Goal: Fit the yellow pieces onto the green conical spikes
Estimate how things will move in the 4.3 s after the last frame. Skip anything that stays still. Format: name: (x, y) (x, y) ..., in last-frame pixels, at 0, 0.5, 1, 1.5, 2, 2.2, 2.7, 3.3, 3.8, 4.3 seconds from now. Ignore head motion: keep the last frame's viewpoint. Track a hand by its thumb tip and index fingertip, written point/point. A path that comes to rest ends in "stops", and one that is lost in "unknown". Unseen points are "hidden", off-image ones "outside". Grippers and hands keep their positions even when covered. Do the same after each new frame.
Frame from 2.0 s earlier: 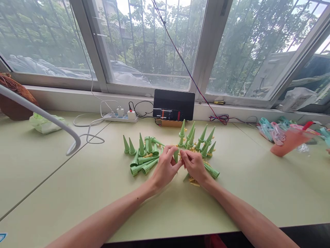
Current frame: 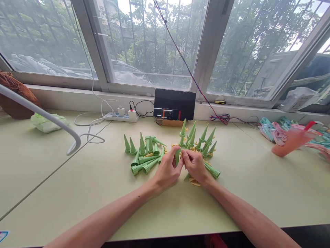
right hand: (182, 151)/(185, 164) (182, 152)/(183, 163) (181, 152)/(183, 163) (181, 153)/(183, 163) (181, 152)/(181, 152) (182, 152)/(181, 151) (182, 151)/(182, 151) stops

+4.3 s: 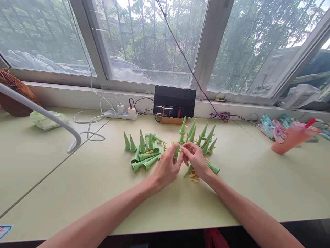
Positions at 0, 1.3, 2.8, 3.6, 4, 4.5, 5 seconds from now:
green conical spike: (176, 153) (175, 151) (179, 147) (181, 148) (181, 149) (180, 147) (179, 146)
left hand: (183, 154)/(182, 151) (181, 153)/(181, 147) (178, 158)/(185, 148) (182, 154)/(182, 140) (179, 150)/(183, 143) (176, 149)/(179, 143) (176, 147)/(178, 143)

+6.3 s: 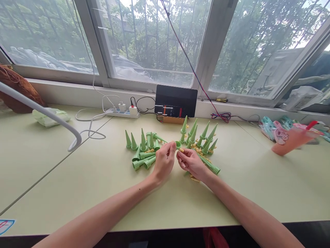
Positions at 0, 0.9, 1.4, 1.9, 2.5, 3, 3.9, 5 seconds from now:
green conical spike: (178, 145) (176, 150) (175, 154) (176, 151) (177, 149) (179, 151) stops
right hand: (177, 151)/(180, 159) (178, 153)/(182, 162) (183, 155)/(182, 161) (182, 149)/(182, 156) (181, 148)/(181, 155) (182, 148)/(185, 156) (182, 147)/(184, 152) (181, 148)/(185, 155)

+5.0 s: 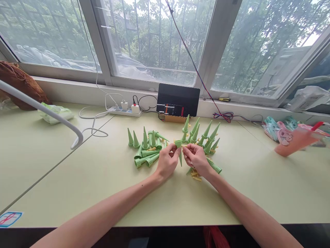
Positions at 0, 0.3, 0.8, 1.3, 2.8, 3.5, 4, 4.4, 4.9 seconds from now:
green conical spike: (180, 151) (180, 152) (181, 151) (181, 154) (181, 157) (180, 155) (177, 152) (177, 163) (178, 163)
left hand: (183, 148)/(178, 155) (183, 147)/(178, 155) (182, 147)/(179, 153) (184, 146)/(180, 154) (185, 147)/(179, 157) (183, 146)/(179, 155) (181, 150)/(179, 149) (177, 153)/(180, 152) (174, 155)/(184, 151)
right hand: (182, 147)/(186, 153) (182, 147)/(186, 153) (182, 146)/(186, 152) (180, 150)/(184, 153) (181, 153)/(186, 152) (182, 153)/(186, 149) (190, 143)/(191, 146) (189, 145)/(189, 147) (188, 149)/(182, 146)

